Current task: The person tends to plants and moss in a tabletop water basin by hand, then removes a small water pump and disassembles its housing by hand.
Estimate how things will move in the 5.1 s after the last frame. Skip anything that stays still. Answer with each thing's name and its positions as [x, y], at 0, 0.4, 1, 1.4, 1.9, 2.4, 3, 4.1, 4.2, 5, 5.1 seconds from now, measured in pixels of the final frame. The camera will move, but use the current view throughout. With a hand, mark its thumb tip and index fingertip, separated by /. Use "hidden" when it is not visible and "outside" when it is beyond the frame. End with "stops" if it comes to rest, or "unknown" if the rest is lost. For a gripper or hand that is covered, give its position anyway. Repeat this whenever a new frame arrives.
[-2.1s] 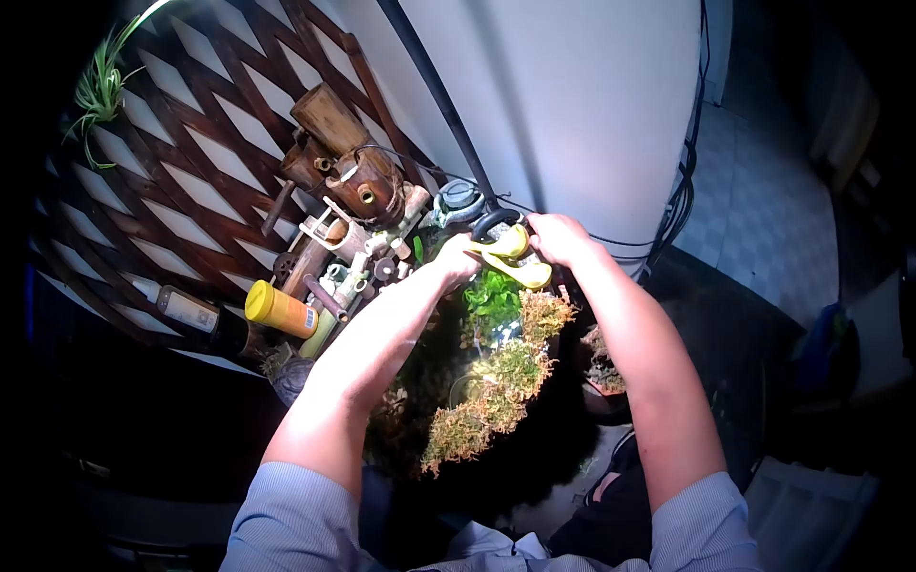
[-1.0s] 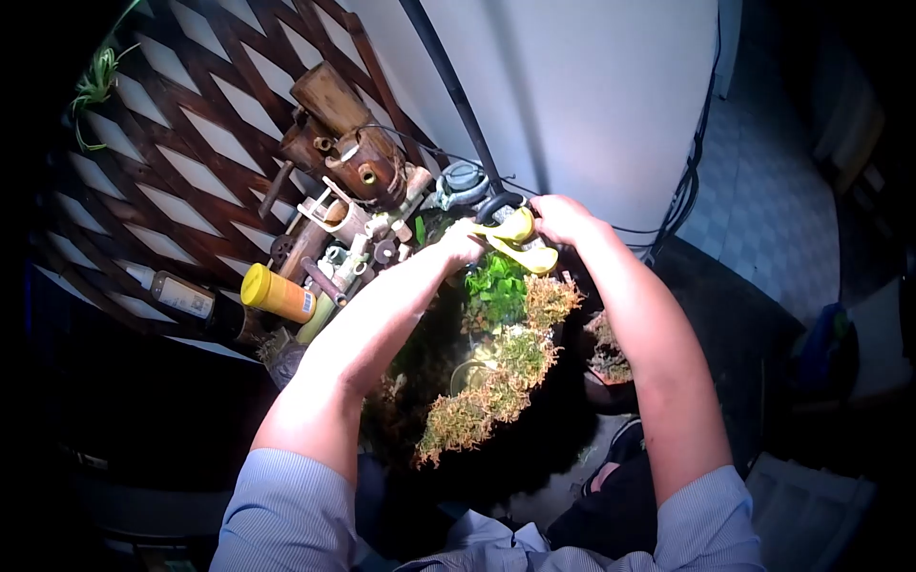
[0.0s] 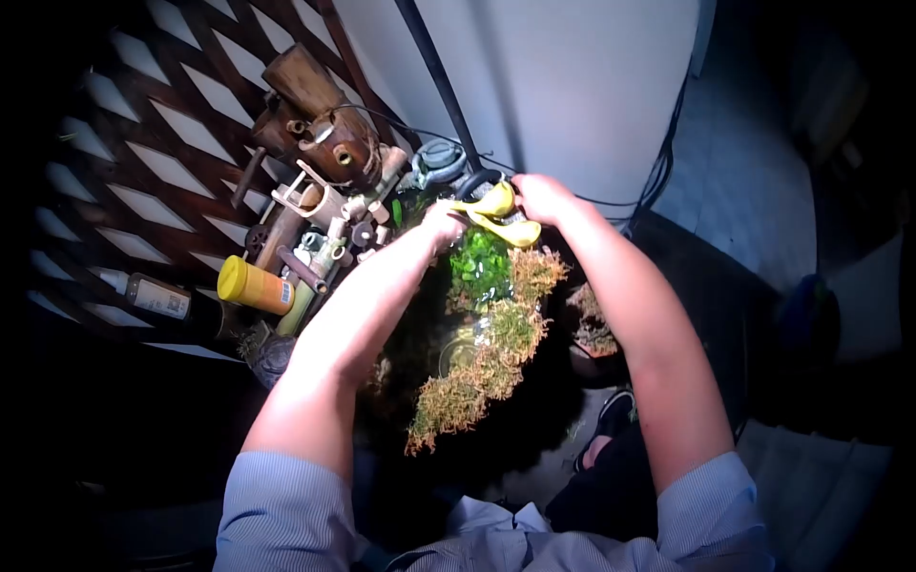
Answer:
dark curved intake pipe with hose: [488, 176] [493, 177] [496, 176] [498, 176] [500, 175] [501, 176] [497, 174] [497, 173] [494, 170] [505, 137] [509, 133]
left hand: [469, 212]/[467, 213] [473, 214]/[462, 205] [478, 219]/[479, 213] [477, 224]/[479, 217] [477, 224]/[471, 217] [454, 236]/[444, 226] [456, 235]/[448, 218] [462, 234]/[445, 228] [466, 231]/[452, 220] [448, 235]/[429, 212] [447, 237]/[427, 213]
right hand: [512, 202]/[515, 193] [510, 205]/[517, 197] [515, 193]/[518, 182] [517, 187]/[514, 171] [525, 195]/[522, 180] [540, 198]/[537, 185] [520, 178]/[517, 165] [511, 184]/[499, 166] [506, 178]/[501, 163] [520, 145]/[522, 136] [522, 144]/[525, 134]

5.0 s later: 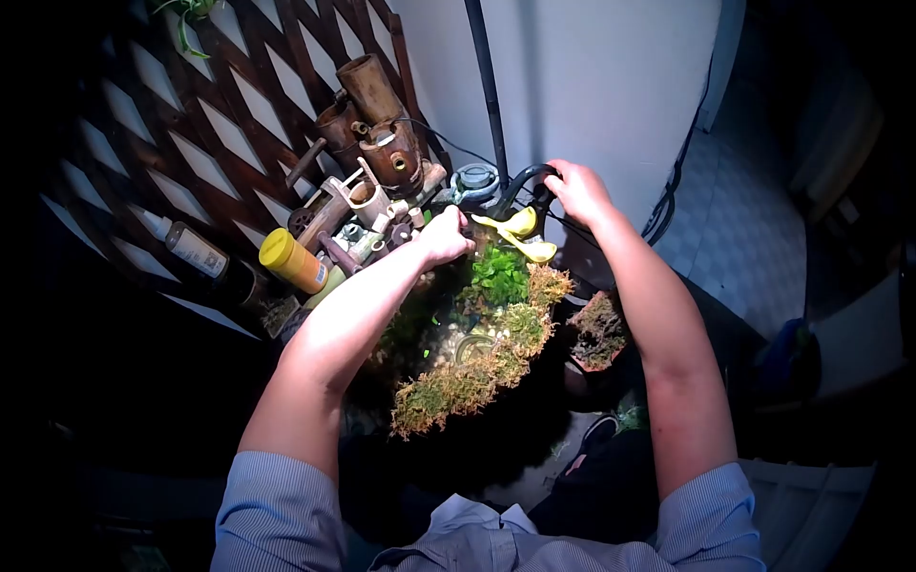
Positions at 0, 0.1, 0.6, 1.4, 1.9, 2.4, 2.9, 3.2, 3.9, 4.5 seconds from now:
dark curved intake pipe with hose: [535, 170] [539, 168] [564, 158] [638, 235] [639, 250] [636, 251] [617, 252] [618, 254] [618, 258] [642, 264]
black slotted rectangular pump housing: hidden hidden [465, 241] [489, 222] [588, 298] [589, 448] [567, 435] [579, 438] [577, 426] [565, 306]
left hand: [474, 247]/[460, 225] [473, 248]/[458, 225] [474, 257]/[456, 227] [494, 244]/[487, 208] [591, 334]/[592, 286] [595, 463]/[594, 431] [572, 452]/[570, 419] [571, 451]/[575, 420] [567, 446]/[569, 416] [558, 327]/[561, 294]
right hand: [547, 179]/[548, 172] [548, 178]/[551, 170] [582, 168]/[586, 162] [652, 249]/[659, 245] [649, 258]/[659, 254] [650, 262]/[659, 256] [632, 257]/[640, 249] [631, 259]/[640, 251] [635, 259]/[640, 253] [657, 256]/[656, 252]

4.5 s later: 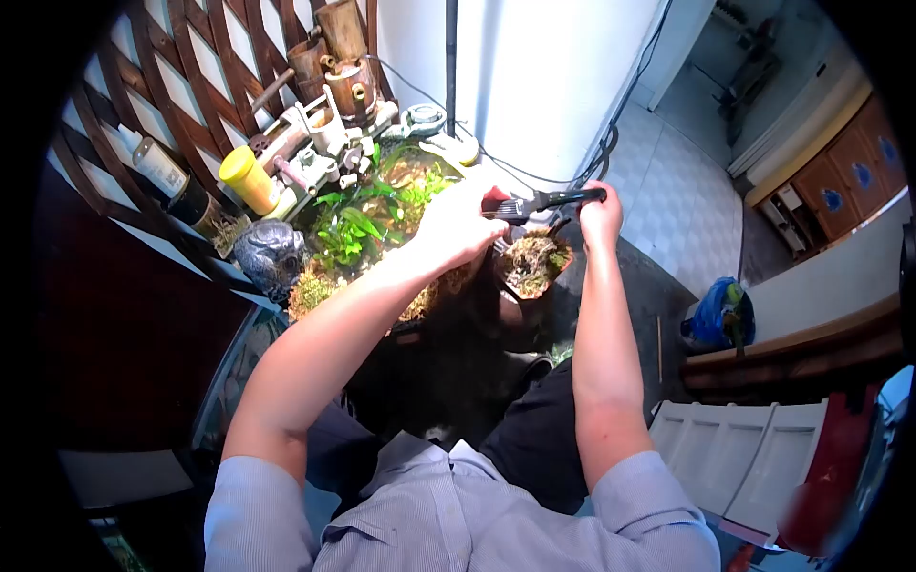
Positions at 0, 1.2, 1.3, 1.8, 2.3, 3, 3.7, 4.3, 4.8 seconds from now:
dark curved intake pipe with hose: [575, 196] [593, 196] [594, 196] [600, 197] [603, 198] [597, 186] [591, 187] [602, 191] [600, 189]
black slotted rectangular pump housing: [505, 210] [555, 193] [555, 192] [562, 195] [570, 191] [559, 186] [572, 182] [576, 180] [580, 179]
left hand: [498, 229]/[502, 200] [551, 209]/[552, 181] [552, 209]/[555, 181] [556, 209]/[564, 184] [566, 207]/[565, 188] [564, 204]/[556, 181] [578, 201]/[566, 179] [581, 130]/[600, 179] [580, 125]/[600, 174]
right hand: [589, 189]/[588, 186] [602, 194]/[597, 189] [602, 193]/[597, 189] [600, 191]/[598, 186] [599, 191]/[595, 188] [599, 191]/[605, 175] [596, 190]/[597, 185] stops

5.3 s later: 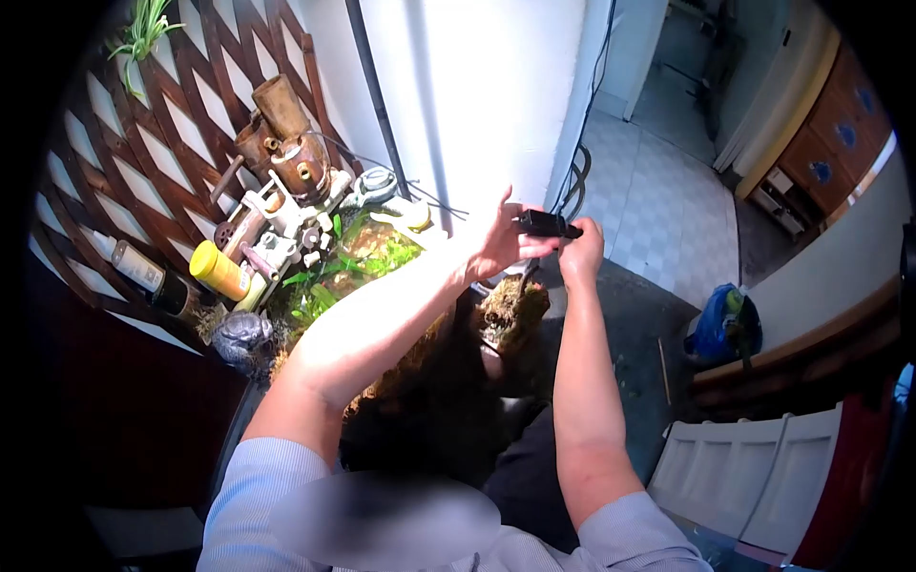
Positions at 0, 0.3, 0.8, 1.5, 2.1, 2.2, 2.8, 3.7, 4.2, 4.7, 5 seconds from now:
dark curved intake pipe with hose: [574, 232] [572, 233] [569, 232] [563, 229] [561, 226] [560, 226] [552, 226] [545, 224] [547, 225] stops
black slotted rectangular pump housing: [542, 223] [541, 225] [534, 227] [525, 225] [525, 222] [524, 223] [511, 226] [502, 226] [505, 226] [510, 227] [514, 226]
left hand: [515, 185]/[544, 212] [524, 235]/[535, 217] [533, 240]/[527, 220] [528, 228]/[524, 223] [362, 230]/[360, 239] [362, 234]/[359, 243] [371, 242]/[364, 244] [380, 236]/[376, 237] [369, 236]/[361, 234] [364, 240]/[360, 245] [374, 232]/[387, 235]
right hand: [564, 234]/[571, 229] [560, 235]/[567, 232] [558, 236]/[566, 228] [551, 236]/[559, 230] [552, 233]/[563, 224] [551, 234]/[562, 223] [551, 233]/[555, 220] [547, 230]/[548, 218] [547, 230]/[551, 219] [555, 231]/[556, 220] [556, 232]/[558, 221]

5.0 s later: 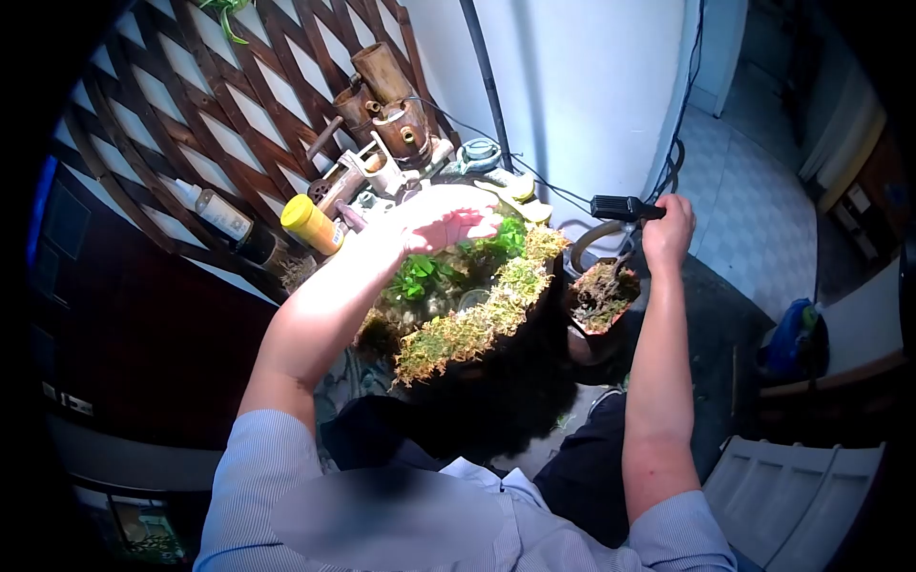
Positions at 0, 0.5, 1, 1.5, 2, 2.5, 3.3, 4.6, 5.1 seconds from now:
left hand: [482, 196]/[494, 201] [472, 186]/[471, 192] [552, 195]/[552, 195] [597, 209]/[593, 212] [591, 210]/[586, 205] [506, 197]/[495, 198] [473, 212]/[466, 212] [461, 197]/[455, 200] [469, 207]/[465, 203]

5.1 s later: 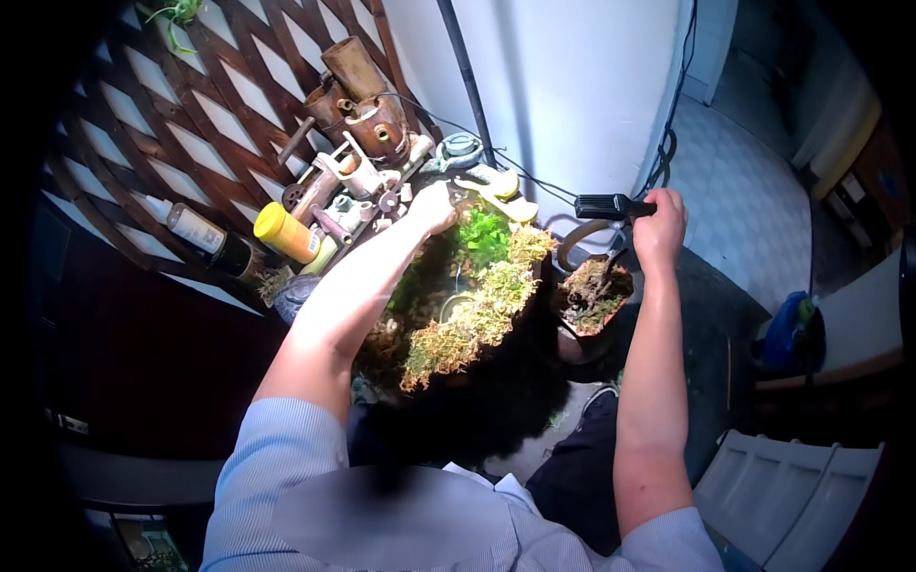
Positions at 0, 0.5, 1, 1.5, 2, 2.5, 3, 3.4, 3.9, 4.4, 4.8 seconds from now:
left hand: [452, 205]/[447, 202] [483, 204]/[484, 204] [577, 205]/[576, 210] [587, 208]/[582, 208] [585, 213]/[575, 212] [577, 211]/[568, 209] [586, 206]/[582, 203] [595, 210]/[583, 195] [594, 207]/[584, 197] [597, 205]/[590, 194] [595, 193]/[595, 192]
right hand: [645, 214]/[649, 203] [647, 219]/[648, 205] [648, 217]/[650, 206] [646, 219]/[649, 209] [642, 218]/[646, 208] [621, 230]/[623, 206] [602, 228]/[616, 210] [603, 224]/[621, 214] [600, 223]/[618, 213] stops

